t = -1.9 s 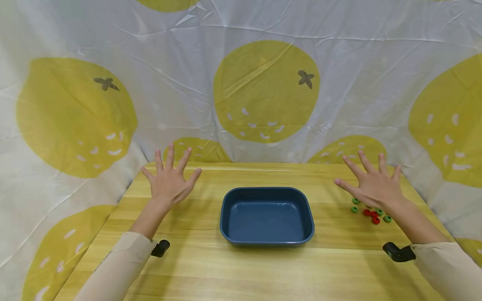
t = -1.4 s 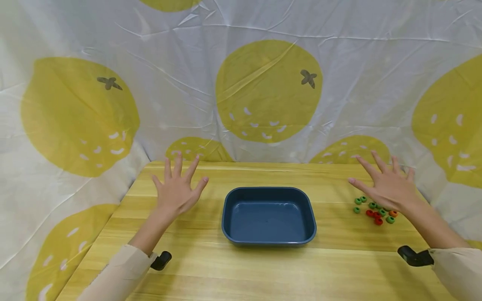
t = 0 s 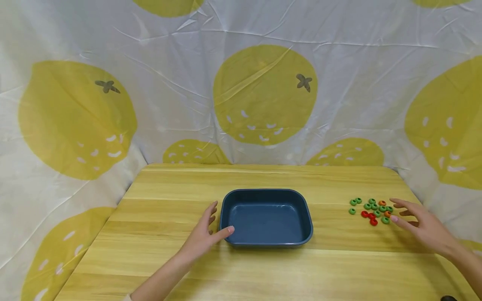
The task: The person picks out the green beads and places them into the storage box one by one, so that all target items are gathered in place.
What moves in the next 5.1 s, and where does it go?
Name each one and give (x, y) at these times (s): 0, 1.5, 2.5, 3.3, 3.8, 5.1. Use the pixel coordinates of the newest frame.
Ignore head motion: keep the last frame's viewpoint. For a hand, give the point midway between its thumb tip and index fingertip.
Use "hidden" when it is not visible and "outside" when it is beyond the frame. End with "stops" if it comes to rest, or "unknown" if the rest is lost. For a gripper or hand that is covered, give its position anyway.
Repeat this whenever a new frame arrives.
green bead: (385, 220) (384, 216) (359, 194) (331, 185) (313, 181) (264, 180)
right hand: (387, 209) (379, 218) (355, 197) (327, 188) (309, 185) (259, 185)

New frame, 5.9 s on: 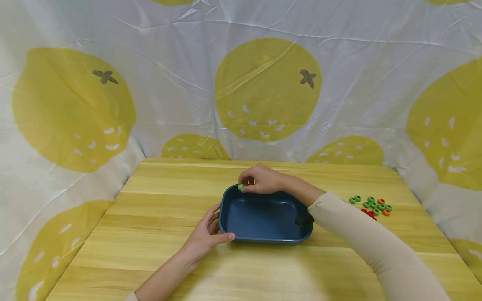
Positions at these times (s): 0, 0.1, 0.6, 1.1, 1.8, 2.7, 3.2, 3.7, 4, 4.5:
green bead: (241, 186) (238, 189) (260, 237) stops
right hand: (235, 190) (233, 192) (237, 189) (252, 188) (279, 185) (313, 185) (330, 189) (354, 189) (368, 191) (382, 198)

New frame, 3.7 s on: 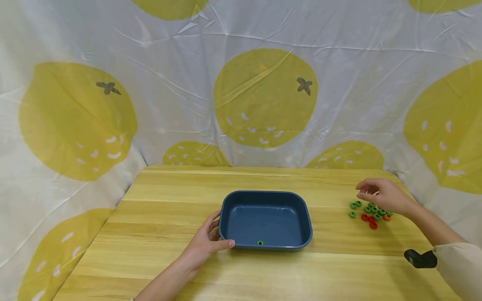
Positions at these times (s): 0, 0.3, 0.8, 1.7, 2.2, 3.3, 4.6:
green bead: (389, 213) (389, 213) (389, 213) (388, 211) (390, 206) (357, 186) (307, 185)
right hand: (353, 193) (367, 195) (381, 202) (384, 212) (385, 208) (352, 188) (301, 188)

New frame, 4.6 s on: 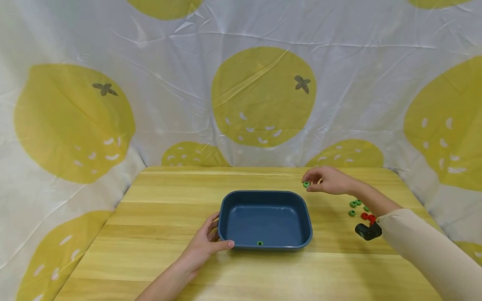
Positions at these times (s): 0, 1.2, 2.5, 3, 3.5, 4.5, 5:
green bead: (306, 184) (257, 189) (254, 243) stops
right hand: (300, 187) (251, 192) (245, 195) (261, 192) (276, 192) (308, 193) (330, 192)

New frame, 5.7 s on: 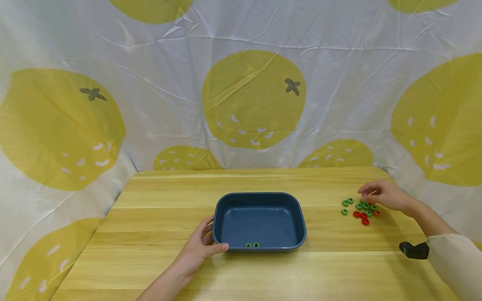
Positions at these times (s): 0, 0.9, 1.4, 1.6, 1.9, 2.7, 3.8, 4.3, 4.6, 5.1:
green bead: (373, 207) (373, 207) (373, 207) (371, 205) (364, 200) (336, 193) (298, 188) (278, 188) (265, 190) (248, 192)
right hand: (356, 196) (369, 209) (370, 209) (366, 207) (359, 202) (332, 196) (294, 191) (274, 192) (261, 193) (245, 195)

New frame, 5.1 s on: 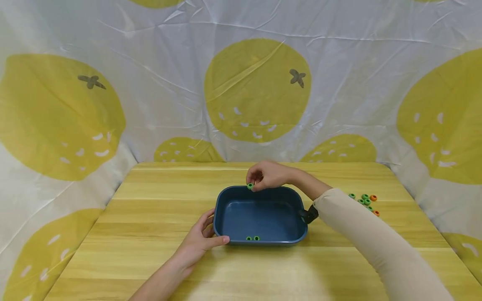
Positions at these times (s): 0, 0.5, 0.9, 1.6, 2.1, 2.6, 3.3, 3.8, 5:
green bead: (250, 186) (247, 203) stops
green bead: (371, 210) (371, 210) (371, 210) (371, 210) (371, 210) (371, 210) (371, 210) (371, 210) (359, 195)
right hand: (246, 189) (243, 188) (252, 187) (275, 183) (293, 181) (315, 185) (349, 196) (367, 210) (354, 199)

